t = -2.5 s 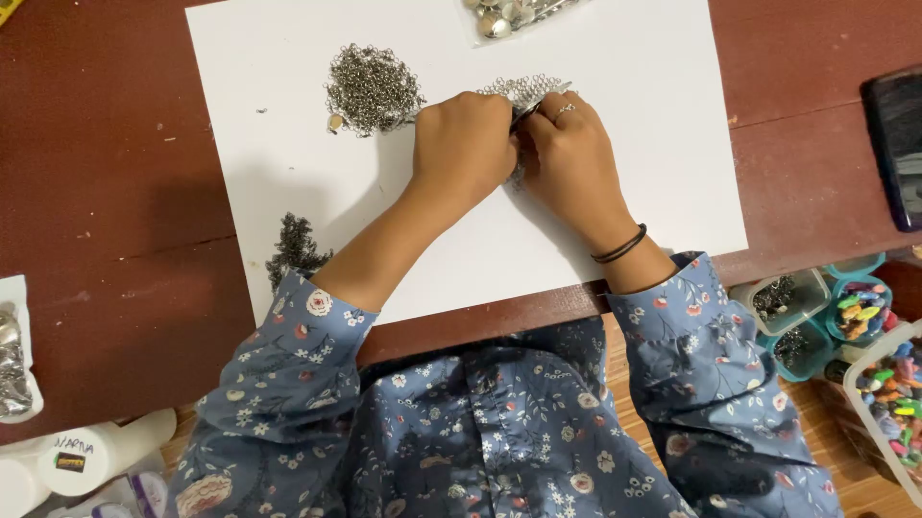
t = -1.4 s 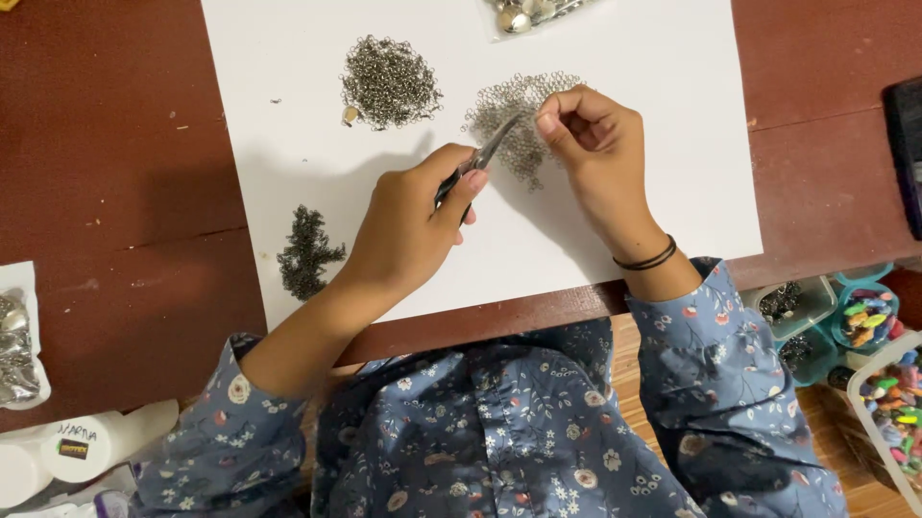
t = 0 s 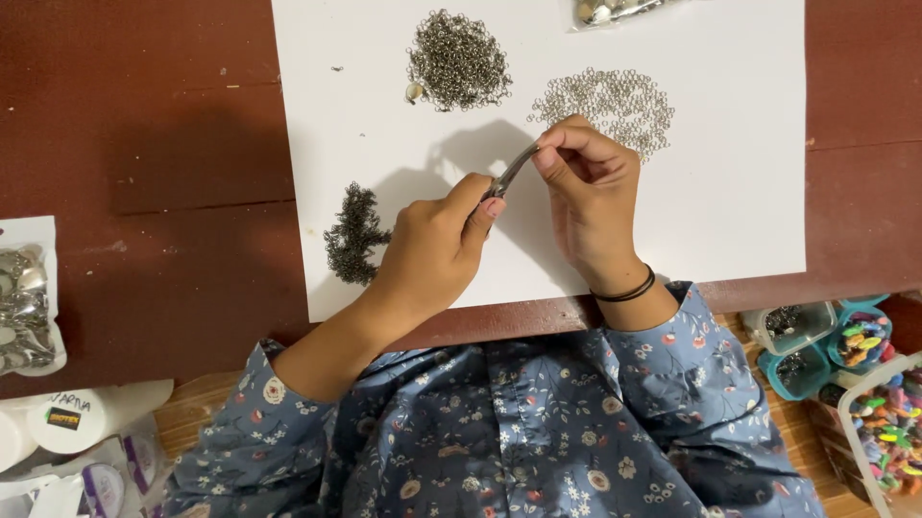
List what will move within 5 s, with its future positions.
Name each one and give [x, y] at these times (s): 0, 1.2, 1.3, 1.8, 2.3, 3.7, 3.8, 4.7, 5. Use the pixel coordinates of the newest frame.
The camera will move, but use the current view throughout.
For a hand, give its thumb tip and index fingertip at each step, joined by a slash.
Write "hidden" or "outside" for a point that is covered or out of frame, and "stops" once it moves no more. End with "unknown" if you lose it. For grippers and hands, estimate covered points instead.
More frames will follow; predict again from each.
left hand: [492, 202]/[496, 207] [494, 203]/[493, 216] [494, 204]/[493, 215] [494, 202]/[493, 218] [492, 202]/[492, 221] [493, 205]/[492, 228] [491, 205]/[493, 228] [498, 207]/[503, 236] [500, 210]/[503, 241]
right hand: [534, 144]/[537, 146] [528, 151]/[530, 145] [529, 151]/[532, 142] [530, 154]/[532, 148] [528, 149]/[530, 145] [531, 151]/[531, 147] [536, 150]/[540, 143] [544, 154]/[561, 141] [546, 152]/[560, 140]

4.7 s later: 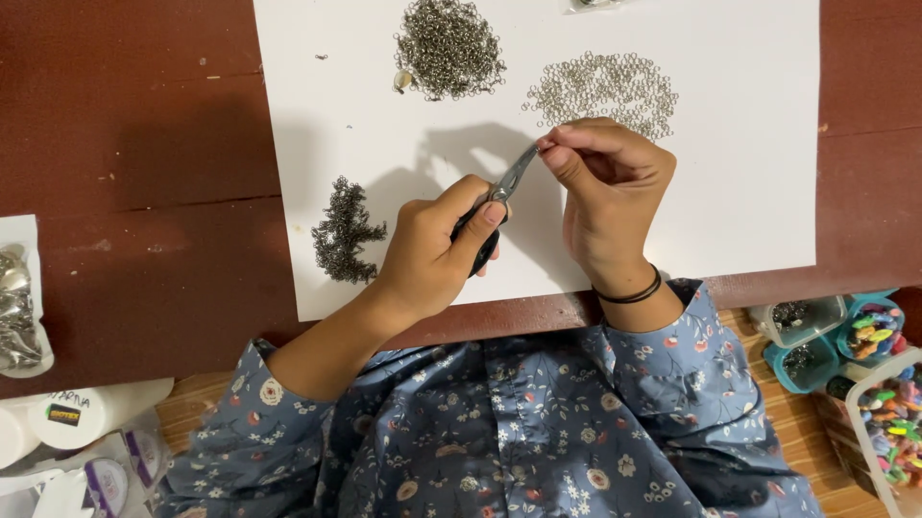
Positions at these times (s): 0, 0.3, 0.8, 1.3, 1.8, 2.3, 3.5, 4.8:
black-handled metal pliers: [498, 194] [500, 198] [499, 201] [496, 193] [496, 197] [494, 196] [477, 174] [601, 65]
small silver jump ring: [540, 144] [540, 148] [542, 155] [543, 158] [545, 161] [541, 156] [552, 115] hidden
left hand: [494, 203]/[500, 233] [496, 206]/[500, 238] [494, 208]/[495, 239] [491, 212]/[486, 208] [491, 214]/[477, 219] [492, 212]/[477, 220] [474, 193]/[467, 202] [595, 99]/[569, 89]
right hand: [543, 146]/[560, 132] [545, 144]/[559, 131] [546, 147]/[556, 124] [549, 152]/[565, 102] [549, 153]/[568, 87] [544, 155]/[560, 83] [554, 122]/[556, 97] [649, 84]/[635, 78]

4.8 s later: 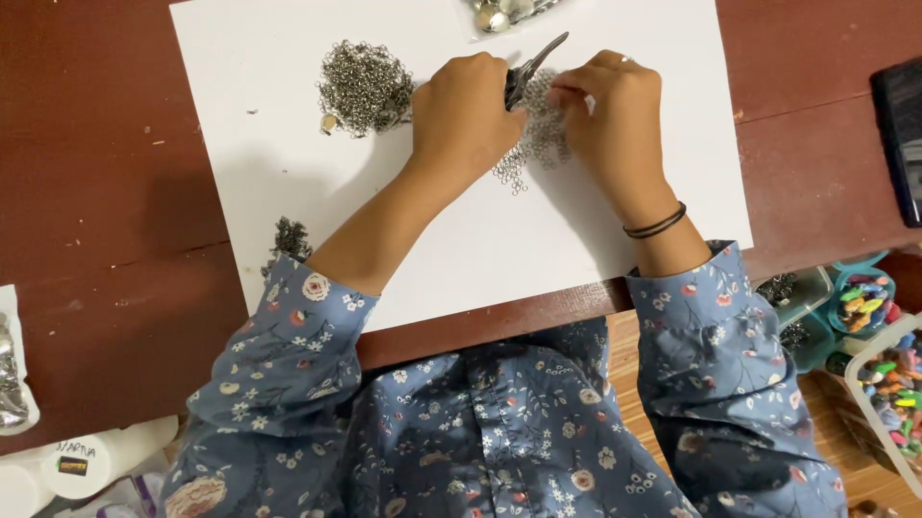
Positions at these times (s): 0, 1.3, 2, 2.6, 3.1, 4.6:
black-handled metal pliers: [519, 79] [514, 81] [399, 214] [406, 218] [400, 219] [397, 223]
small silver jump ring: hidden [541, 88] [440, 150] [442, 164] [437, 172] [429, 174]
left hand: [520, 112]/[493, 107] [527, 99]/[503, 112] [398, 233]/[420, 230] [404, 233]/[426, 238] [396, 233]/[409, 252] [390, 236]/[400, 252]
right hand: [566, 91]/[550, 88] [542, 87]/[543, 94] [452, 151]/[459, 147] [453, 159]/[465, 155] [443, 168]/[457, 163] [430, 173]/[435, 170]

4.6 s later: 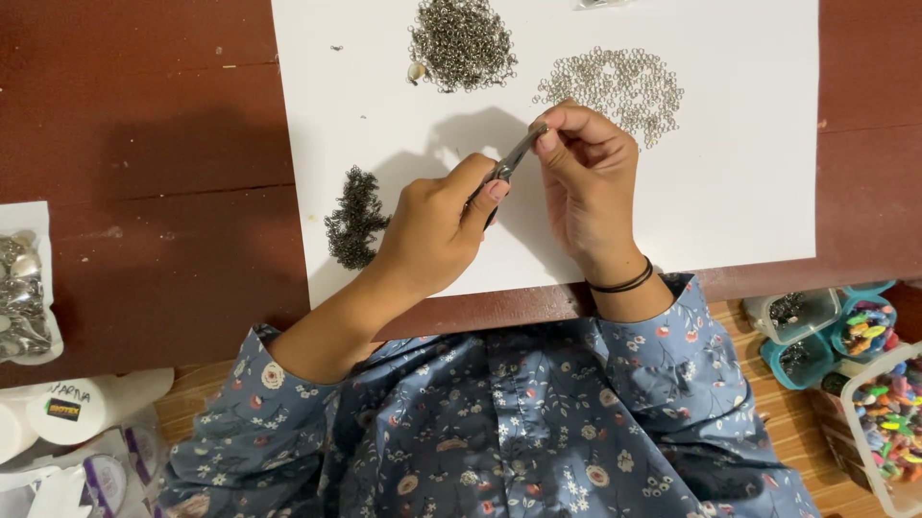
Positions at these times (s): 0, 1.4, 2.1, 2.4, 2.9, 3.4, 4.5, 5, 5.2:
left hand: [495, 181]/[494, 201] [494, 182]/[489, 198] [499, 183]/[497, 204] [499, 184]/[497, 205] [498, 181]/[498, 202] [499, 185]/[498, 206] [506, 192]/[507, 213] stops
right hand: [535, 128]/[539, 127] [551, 123]/[545, 109] [557, 122]/[569, 121] [548, 125]/[574, 124] [545, 126]/[563, 125] [550, 135]/[566, 121] [554, 137]/[604, 81] [559, 133]/[606, 73] [545, 134]/[551, 120]

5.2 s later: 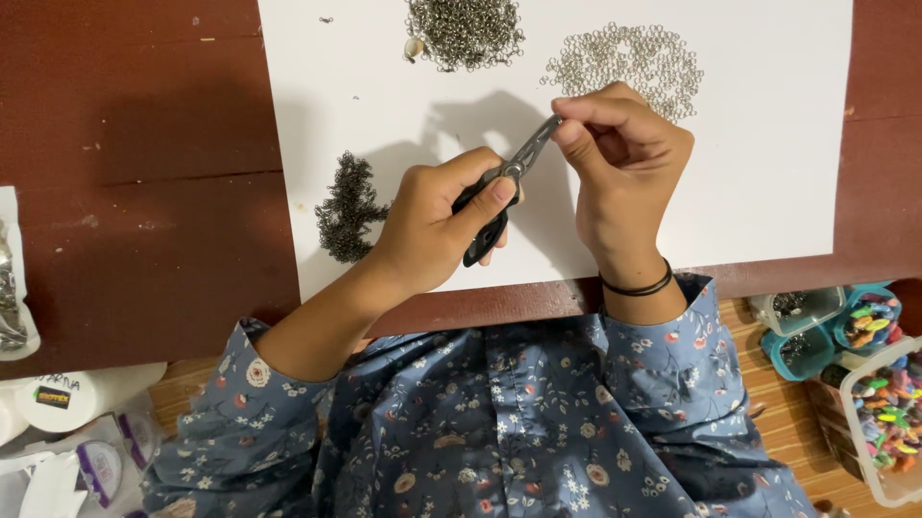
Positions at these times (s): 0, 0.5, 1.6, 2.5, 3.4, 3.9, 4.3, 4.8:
black-handled metal pliers: [510, 171] [509, 165] [508, 164] [505, 161] [511, 175] [503, 173] [501, 166] [490, 164]
small silver jump ring: [558, 118] [557, 118] [557, 120] [560, 114] [560, 122] [557, 127] stops
left hand: [512, 184]/[510, 205] [508, 183]/[495, 189] [503, 183]/[494, 183] [505, 179]/[494, 197] [512, 188]/[498, 214] [501, 188]/[488, 205] [481, 178]/[482, 178] [487, 185]/[475, 188]
right hand: [558, 121]/[564, 106] [556, 119]/[558, 110] [553, 122]/[556, 110] [567, 119]/[583, 101] [566, 122]/[584, 94] [558, 124]/[573, 83] [564, 125]/[580, 74] [563, 124]/[582, 61]

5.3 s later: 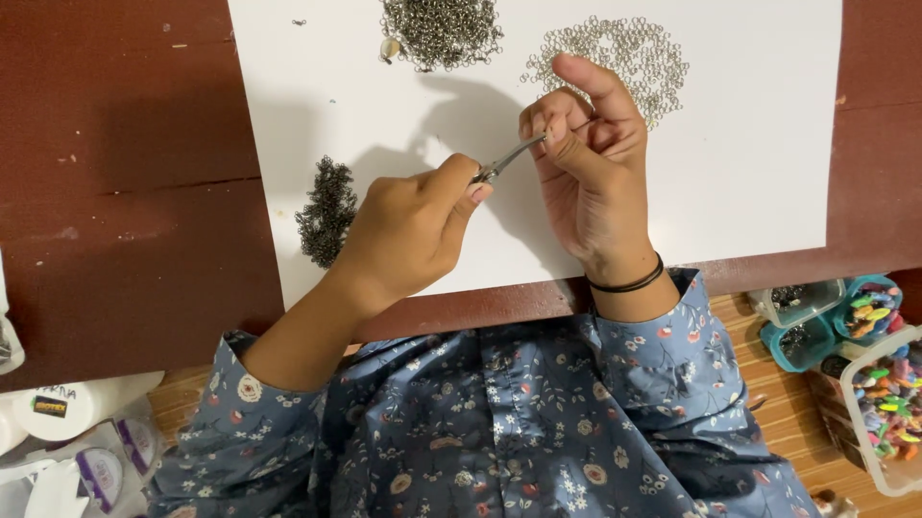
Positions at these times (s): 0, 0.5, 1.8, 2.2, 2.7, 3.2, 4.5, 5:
black-handled metal pliers: [486, 174] [486, 175] [486, 179] [478, 167] [476, 147] [467, 44] [342, 36] [317, 174]
small silver jump ring: [546, 135] [542, 133] [542, 135] [536, 124] [498, 146] [492, 67] hidden hidden
left hand: [479, 192]/[465, 195] [480, 193]/[465, 202] [481, 195]/[459, 208] [473, 187]/[461, 193] [499, 171]/[480, 147] [476, 77]/[431, 102] [363, 82]/[311, 102] [330, 199]/[296, 222]
right hand: [543, 129]/[562, 64] [543, 129]/[561, 57] [544, 133]/[566, 47] [543, 127]/[564, 44] [494, 140]/[524, 49] [498, 59]/outside [445, 92]/[437, 60] [394, 191]/[384, 180]

